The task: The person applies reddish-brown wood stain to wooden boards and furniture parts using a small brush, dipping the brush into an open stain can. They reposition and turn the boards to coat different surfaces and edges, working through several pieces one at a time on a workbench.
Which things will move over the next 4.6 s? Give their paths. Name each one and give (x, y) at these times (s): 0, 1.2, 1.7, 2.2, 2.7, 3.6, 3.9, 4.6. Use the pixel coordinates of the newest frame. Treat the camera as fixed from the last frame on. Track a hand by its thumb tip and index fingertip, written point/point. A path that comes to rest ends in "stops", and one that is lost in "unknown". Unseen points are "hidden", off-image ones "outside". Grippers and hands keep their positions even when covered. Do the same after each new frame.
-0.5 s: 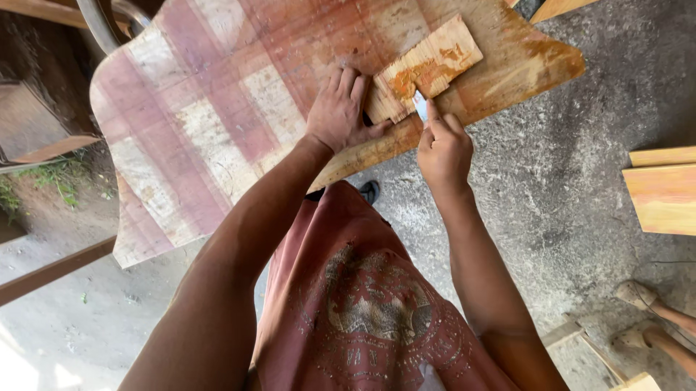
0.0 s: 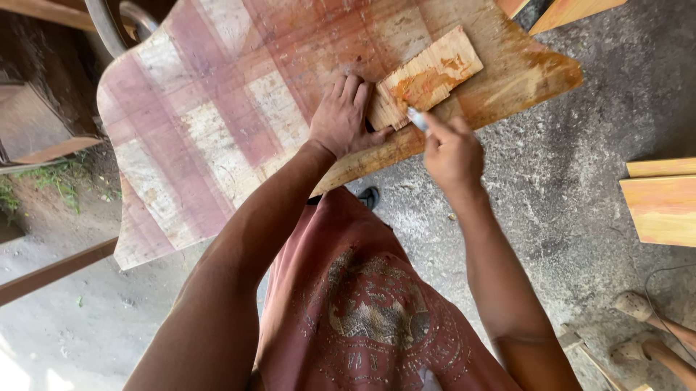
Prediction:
small plywood scrap smeared with orange putty: (424, 77) (423, 80) (426, 79) (426, 82) (425, 81) (418, 73) (424, 67) (504, 274)
narrow putty knife with dark handle: (420, 121) (449, 98) (423, 100) (427, 109) (428, 100) (430, 267) (423, 349) (496, 369)
left hand: (390, 132)/(363, 83) (388, 130)/(360, 85) (389, 132)/(363, 85) (391, 130)/(362, 84) (389, 130)/(362, 82) (378, 126)/(368, 72) (390, 99)/(388, 80) (457, 279)/(460, 257)
right hand: (435, 129)/(433, 105) (465, 109)/(468, 86) (435, 127)/(431, 107) (445, 127)/(434, 109) (447, 121)/(437, 101) (420, 283)/(427, 272) (411, 359)/(419, 354) (482, 376)/(491, 372)

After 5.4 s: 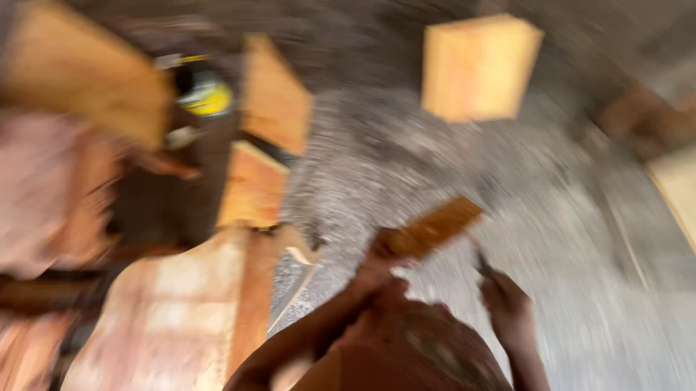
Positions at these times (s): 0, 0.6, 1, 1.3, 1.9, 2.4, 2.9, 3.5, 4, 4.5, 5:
small plywood scrap smeared with orange putty: (435, 228) (302, 130) (265, 92) (250, 33) outside outside outside outside outside outside outside
narrow putty knife with dark handle: (483, 264) (359, 119) outside outside outside outside outside outside outside stops
left hand: (410, 259)/(401, 241) (296, 158)/(286, 150) (265, 108)/(251, 112) (252, 49)/(251, 52) outside outside outside outside outside outside outside
right hand: (487, 285)/(481, 276) (371, 128)/(368, 130) (327, 3)/(325, 8) outside outside outside outside outside outside stops

